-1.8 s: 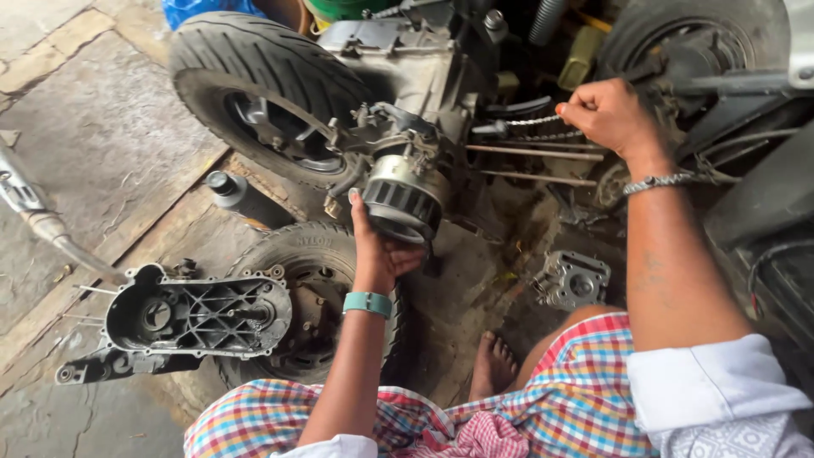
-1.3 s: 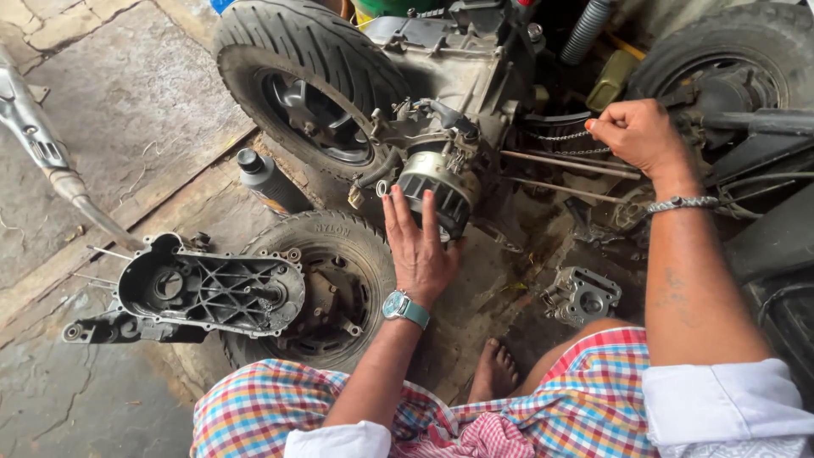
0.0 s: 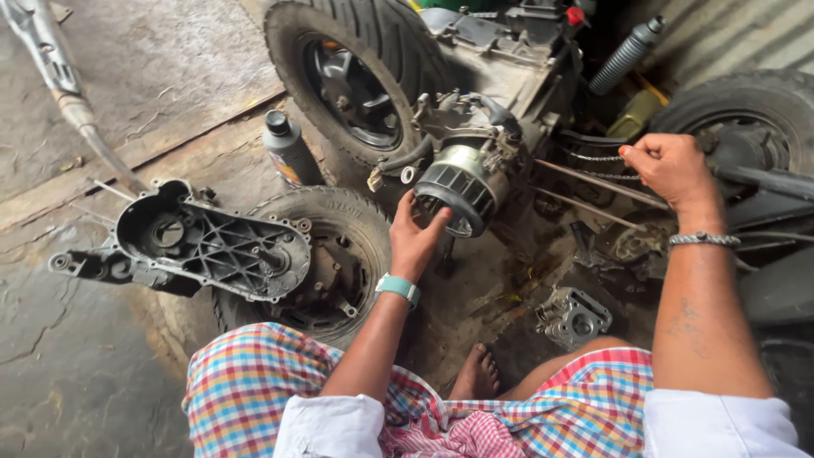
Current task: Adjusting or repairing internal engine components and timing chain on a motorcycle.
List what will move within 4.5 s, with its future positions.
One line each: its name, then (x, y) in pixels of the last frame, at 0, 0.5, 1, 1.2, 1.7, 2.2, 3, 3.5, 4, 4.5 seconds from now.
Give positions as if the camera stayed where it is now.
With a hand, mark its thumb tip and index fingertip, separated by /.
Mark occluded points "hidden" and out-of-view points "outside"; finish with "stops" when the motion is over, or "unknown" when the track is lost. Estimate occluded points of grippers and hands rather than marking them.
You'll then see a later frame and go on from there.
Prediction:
flywheel with black cooling fan: (455, 192) (452, 193) (463, 192) (470, 188) (467, 189) (475, 177) (473, 178) (452, 185) (465, 180) (466, 185)
metal timing chain: (598, 162) (596, 161) (595, 158) (598, 151) (608, 150) (615, 140) (603, 149) (598, 154) (611, 153) (607, 147)
left hand: (446, 210)/(417, 188) (437, 205)/(411, 185) (455, 206)/(421, 182) (463, 202)/(432, 178) (462, 186)/(440, 187) (484, 238)/(488, 187) (483, 198)/(425, 151) (399, 163)/(385, 161) (476, 232)/(478, 180) (441, 166)/(448, 189)
right hand: (623, 148)/(630, 161) (624, 153)/(633, 163) (625, 146)/(628, 160) (637, 145)/(633, 163) (662, 133)/(649, 159) (667, 129)/(656, 150) (643, 144)/(642, 156) (635, 152)/(633, 159) (661, 132)/(648, 167) (679, 127)/(650, 146)

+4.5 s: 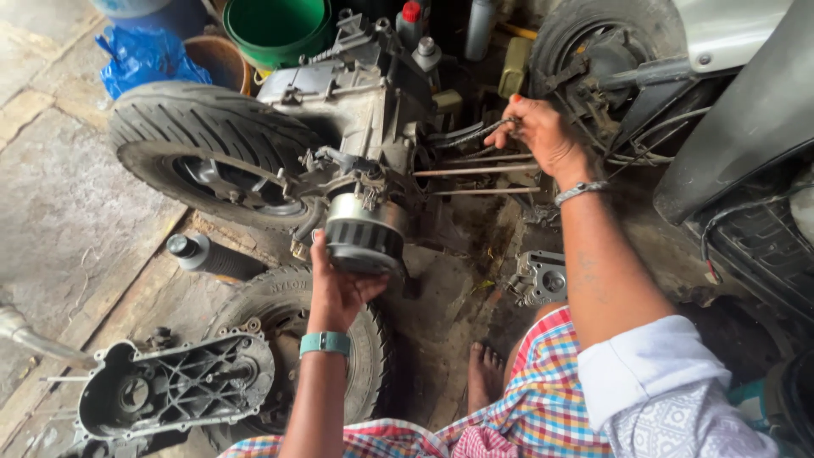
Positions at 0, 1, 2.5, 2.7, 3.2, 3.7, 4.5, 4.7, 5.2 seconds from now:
metal timing chain: (468, 141) (472, 124) (477, 132) (477, 133) (472, 137) (481, 127) (473, 132) (475, 131) (465, 142)
left hand: (324, 235)/(358, 238) (368, 241)/(308, 236) (366, 242)/(311, 227) (404, 259)/(322, 224) (312, 241)/(330, 242) (402, 252)/(314, 228) (378, 238)/(306, 233) (380, 241)/(309, 236) (420, 271)/(383, 236)
right hand: (517, 96)/(505, 122) (511, 77)/(518, 102) (506, 97)/(516, 125) (503, 104)/(511, 129) (499, 109)/(506, 133) (523, 87)/(521, 116) (508, 99)/(509, 124) (508, 98)/(510, 124) (491, 120)/(498, 125)

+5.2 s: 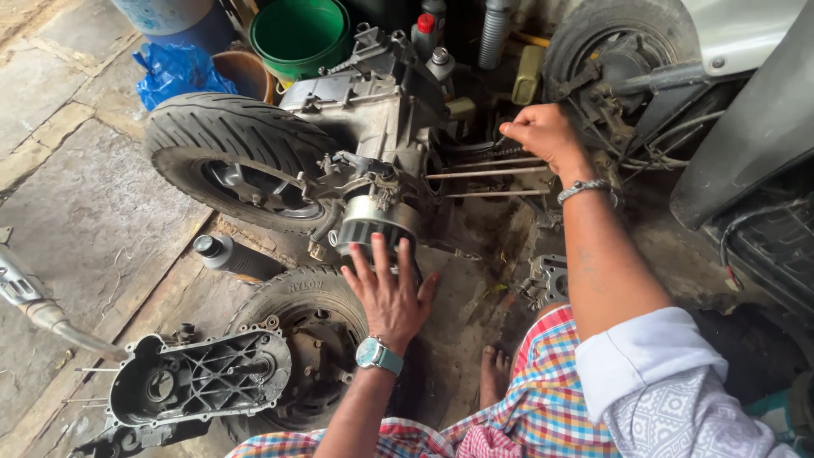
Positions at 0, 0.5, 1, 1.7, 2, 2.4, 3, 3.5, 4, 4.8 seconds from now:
metal timing chain: (477, 149) (496, 131) (493, 138) (498, 135) (497, 140) (488, 144) (490, 144) (477, 146) (481, 127) (480, 126)
left hand: (432, 275)/(397, 239) (421, 274)/(407, 238) (382, 241)/(331, 236) (424, 266)/(377, 227) (410, 253)/(342, 227) (330, 252)/(380, 267) (331, 256)/(367, 249) (421, 263)/(401, 238) (430, 268)/(394, 233) (340, 248)/(327, 239)
right hand: (502, 127)/(510, 133) (537, 85)/(540, 106) (531, 129)/(530, 125) (524, 121)/(525, 120) (521, 128)/(521, 126) (514, 132)/(514, 127) (515, 133)/(516, 131) (499, 143)/(504, 138) (524, 96)/(521, 97) (521, 97)/(518, 100)

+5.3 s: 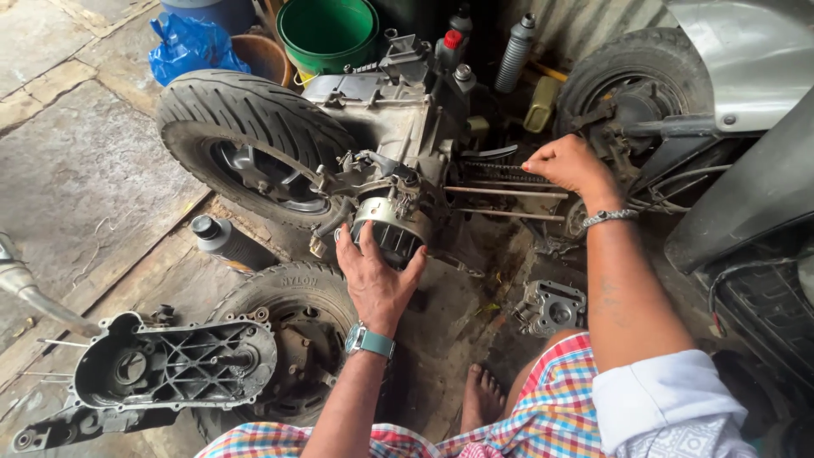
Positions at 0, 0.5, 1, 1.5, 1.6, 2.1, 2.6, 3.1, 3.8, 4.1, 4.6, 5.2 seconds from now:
flywheel with black cooling fan: (390, 232) (393, 231) (404, 235) (402, 235) (396, 235) (390, 234) (404, 241) (401, 229) (399, 236) (403, 235) (417, 238) (395, 221)
metal timing chain: (493, 169) (496, 158) (519, 145) (514, 146) (509, 137) (512, 146) (526, 145) (514, 148) (518, 145) stops
left hand: (421, 252)/(365, 220) (433, 266)/(372, 220) (406, 238)/(352, 225) (402, 236)/(360, 225) (443, 259)/(381, 222) (388, 235)/(343, 227) (370, 235)/(377, 243) (442, 282)/(434, 252) (379, 226)/(362, 215) (379, 207)/(373, 203) (391, 208)/(385, 204) (401, 229)/(349, 216)
right hand: (525, 166)/(529, 164) (527, 149)/(535, 153) (566, 128)/(563, 134) (548, 146)/(553, 151) (553, 113)/(551, 121) (550, 119)/(550, 132) (552, 118)/(554, 129) (546, 117)/(548, 131) (556, 115)/(555, 126) (556, 117)/(557, 130) (461, 105)/(463, 106) (554, 113)/(556, 122)

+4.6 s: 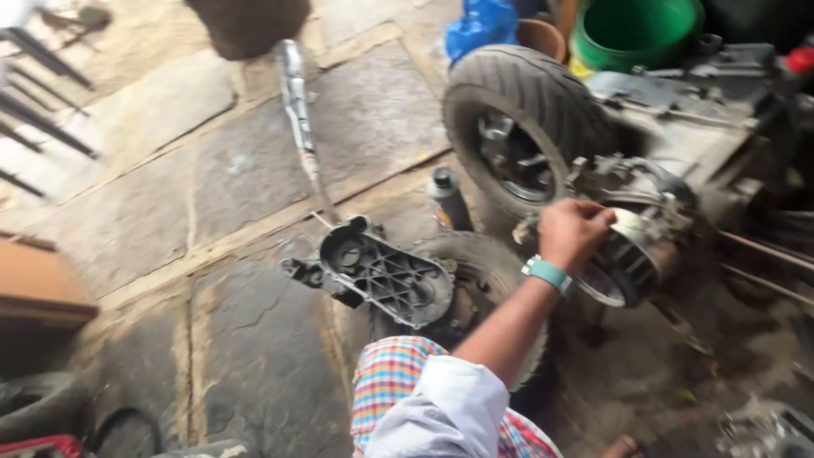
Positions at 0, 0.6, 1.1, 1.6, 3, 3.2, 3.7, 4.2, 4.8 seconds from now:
flywheel with black cooling fan: (623, 258) (610, 231) (611, 237) (626, 225) stops
metal timing chain: outside outside outside outside (789, 178) (790, 184) (791, 197) outside (805, 197)
left hand: (610, 216)/(602, 210) (612, 240)/(563, 205) (631, 291)/(589, 220) (598, 323)/(570, 245) (446, 356)/(447, 330) (477, 369)/(475, 336) (508, 385)/(490, 348) (474, 398)/(467, 370) (439, 376)/(446, 354)
right hand: (748, 140)/(751, 143) outside outside outside outside outside outside outside outside

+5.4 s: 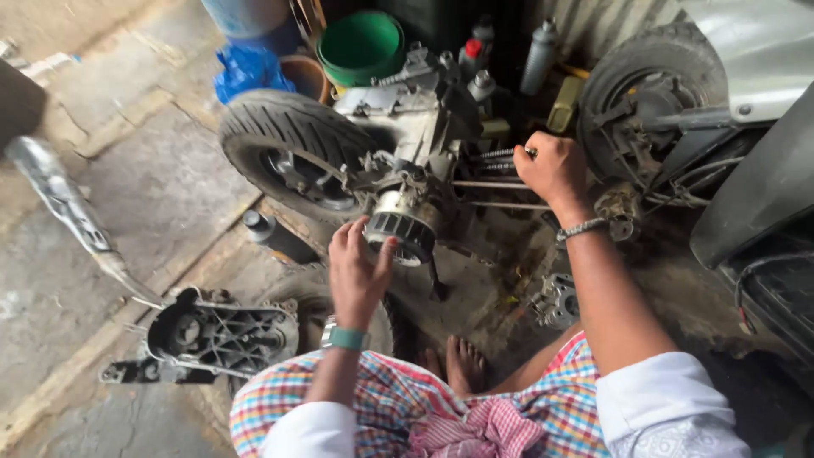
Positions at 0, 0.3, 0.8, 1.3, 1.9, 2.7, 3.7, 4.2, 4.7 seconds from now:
flywheel with black cooling fan: (402, 226) (402, 226) (402, 226) (390, 225) stops
left hand: (390, 236)/(366, 224) (452, 329)/(450, 304) (437, 326)/(430, 304) (421, 258)/(354, 220) (344, 230)/(393, 243) (422, 257)/(352, 220) (398, 238)/(339, 232) (395, 238)/(343, 235) (379, 232)/(350, 235)
right hand: (517, 145)/(527, 151) (518, 143)/(528, 150) (516, 148)/(524, 150) (530, 133)/(529, 149) (522, 149)/(523, 159) (531, 140)/(532, 148) (523, 145)/(523, 156) stops

